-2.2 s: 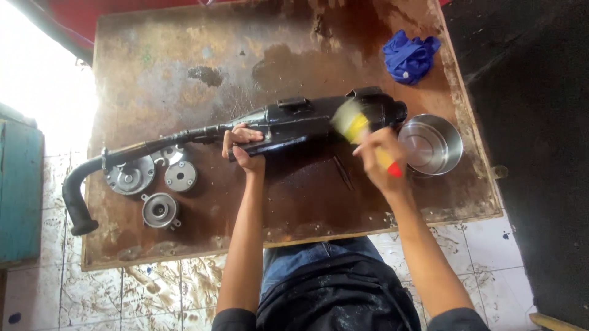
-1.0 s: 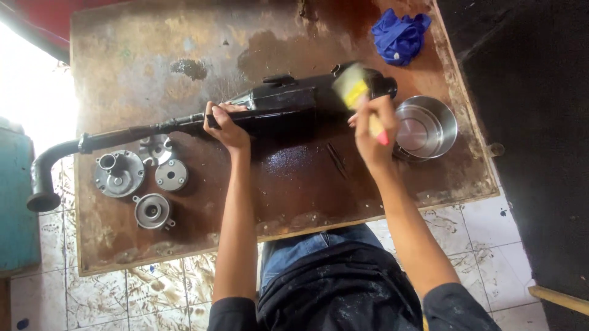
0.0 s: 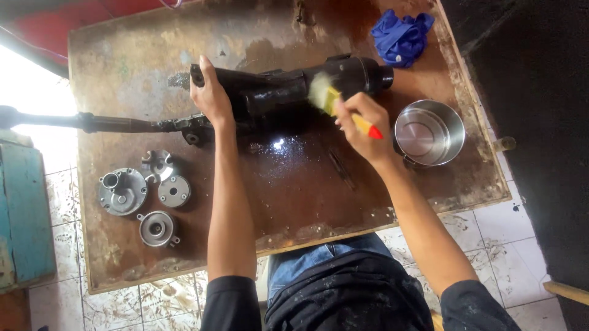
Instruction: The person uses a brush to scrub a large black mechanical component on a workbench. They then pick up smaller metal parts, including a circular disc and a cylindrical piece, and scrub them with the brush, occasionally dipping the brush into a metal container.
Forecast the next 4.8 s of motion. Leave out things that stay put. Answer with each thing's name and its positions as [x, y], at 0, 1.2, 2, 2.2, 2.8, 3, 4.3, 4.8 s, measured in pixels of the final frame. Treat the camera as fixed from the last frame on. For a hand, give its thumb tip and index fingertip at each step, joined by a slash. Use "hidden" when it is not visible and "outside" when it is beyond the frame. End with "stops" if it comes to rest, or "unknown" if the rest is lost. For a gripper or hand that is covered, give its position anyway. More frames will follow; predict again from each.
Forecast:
yellow paintbrush with red tip: [345, 110] [283, 139] [364, 111] [330, 129] [345, 118] [353, 104] [327, 132] [455, 129]
round metal disc with center hole: [174, 191] [174, 191] [174, 191] [174, 191] [174, 191] [174, 191] hidden [172, 178]
left hand: [202, 57]/[214, 70] [196, 66]/[208, 70] [234, 82]/[204, 87] [231, 86]/[202, 87] [234, 93]/[217, 90] [234, 98]/[218, 91] [200, 180]/[168, 148] [173, 182]/[151, 156]
right hand: [345, 98]/[348, 107] [284, 137]/[286, 141] [351, 115]/[353, 123] [325, 126]/[331, 131] [342, 113]/[346, 122] [355, 94]/[358, 106] [323, 123]/[330, 133] [454, 117]/[458, 128]

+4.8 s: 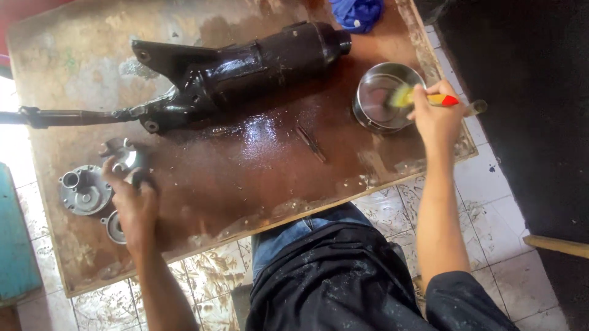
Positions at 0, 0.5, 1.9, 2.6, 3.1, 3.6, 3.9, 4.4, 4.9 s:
yellow paintbrush with red tip: [421, 98] [344, 143] [300, 178] [313, 158] [318, 155] [304, 166] [308, 161] [300, 176] [306, 163]
round metal disc with center hole: [138, 180] [272, 149] [278, 153] [282, 151] [279, 151] [275, 151] [276, 151] stops
left hand: [142, 184]/[113, 160] [248, 144]/[265, 121] [259, 137]/[281, 121] [260, 135]/[283, 120] [259, 134]/[281, 118] [254, 136]/[276, 118] [255, 136]/[275, 119] [258, 135]/[280, 120] [262, 135]/[285, 121]
right hand: [419, 86]/[424, 97] [341, 131]/[348, 139] [292, 174]/[298, 181] [314, 150]/[314, 158] [304, 159]/[307, 164] [293, 164]/[301, 173] [294, 162]/[299, 171] [294, 167]/[298, 175] [308, 148]/[312, 156]

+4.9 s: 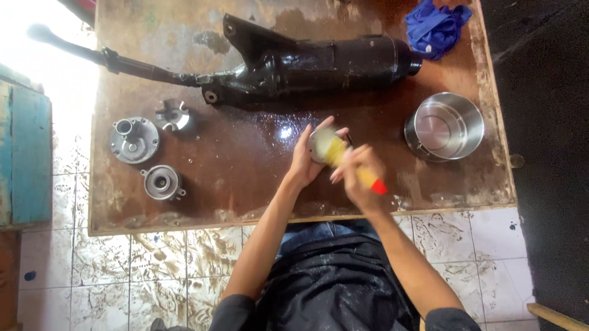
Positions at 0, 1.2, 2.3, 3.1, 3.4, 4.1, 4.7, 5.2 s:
yellow paintbrush with red tip: [350, 162] [336, 175] [454, 137] [354, 147] [346, 157] [353, 150] [358, 151] [349, 162]
left hand: [308, 126]/[332, 118] [302, 124]/[326, 115] [296, 124]/[318, 115] [301, 123]/[325, 111] stops
right hand: [355, 148]/[357, 156] [335, 164]/[336, 178] [459, 123]/[457, 139] [345, 148]/[347, 153] [345, 151]/[346, 159] [343, 149]/[344, 155] [347, 146]/[347, 156] [345, 154]/[346, 163]

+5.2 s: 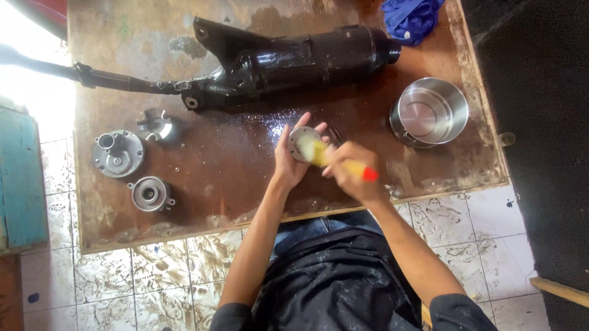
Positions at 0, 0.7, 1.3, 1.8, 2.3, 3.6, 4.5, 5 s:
yellow paintbrush with red tip: [335, 159] [340, 158] [338, 149] [342, 150] [346, 145] [343, 149] [336, 162] [342, 175]
left hand: [286, 123]/[309, 111] [287, 121]/[309, 109] [283, 122]/[305, 109] [281, 122]/[304, 109] [282, 122]/[306, 109] [284, 123]/[308, 110] [290, 126]/[307, 111] [284, 127]/[306, 124]
right hand: [331, 151]/[332, 160] [337, 148]/[342, 156] [331, 157]/[338, 154] [337, 153]/[339, 154] [339, 148]/[340, 150] [333, 147]/[334, 153] [335, 158]/[336, 169] [342, 168]/[346, 174]

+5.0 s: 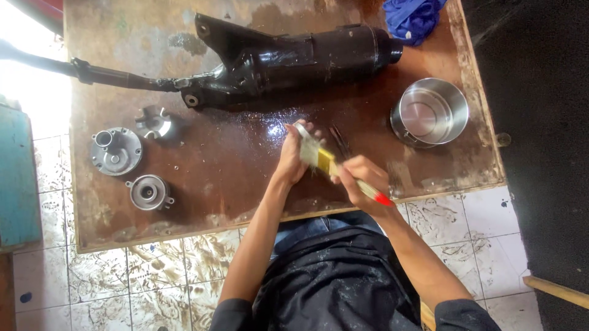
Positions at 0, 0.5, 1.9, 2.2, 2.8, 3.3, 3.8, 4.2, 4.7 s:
yellow paintbrush with red tip: [342, 173] [328, 165] [330, 168] [331, 165] [329, 165] [435, 127] [442, 109] [366, 138] [338, 146]
left hand: [285, 124]/[306, 121] [288, 119]/[308, 108] stops
right hand: [343, 166]/[347, 172] [331, 159]/[331, 166] [331, 158]/[332, 168] [332, 156]/[333, 167] [326, 161]/[328, 168] [442, 114]/[438, 129] [444, 100]/[447, 111] [369, 130]/[373, 140] [337, 144]/[339, 148]

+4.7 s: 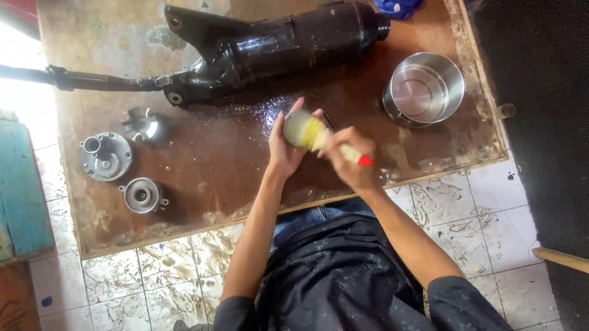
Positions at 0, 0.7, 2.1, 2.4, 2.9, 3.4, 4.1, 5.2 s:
yellow paintbrush with red tip: [329, 141] [338, 137] [336, 130] [333, 129] [337, 130] [324, 148] [325, 146] [339, 154]
round metal disc with center hole: [300, 128] [303, 132] [301, 131] [302, 129] [303, 131] [306, 132] [303, 128] [287, 126]
left hand: [279, 114]/[299, 99] [283, 118]/[302, 103] [279, 116]/[299, 101] [282, 117]/[299, 101] [281, 118]/[299, 100] [273, 116]/[301, 99] [273, 117]/[296, 98] [265, 118]/[284, 103]
right hand: [328, 138]/[330, 143] [330, 131]/[333, 138] [328, 132]/[329, 140] [328, 128]/[329, 137] [325, 133]/[327, 140] [318, 139]/[320, 145] [322, 140]/[325, 146] [335, 145]/[339, 153]

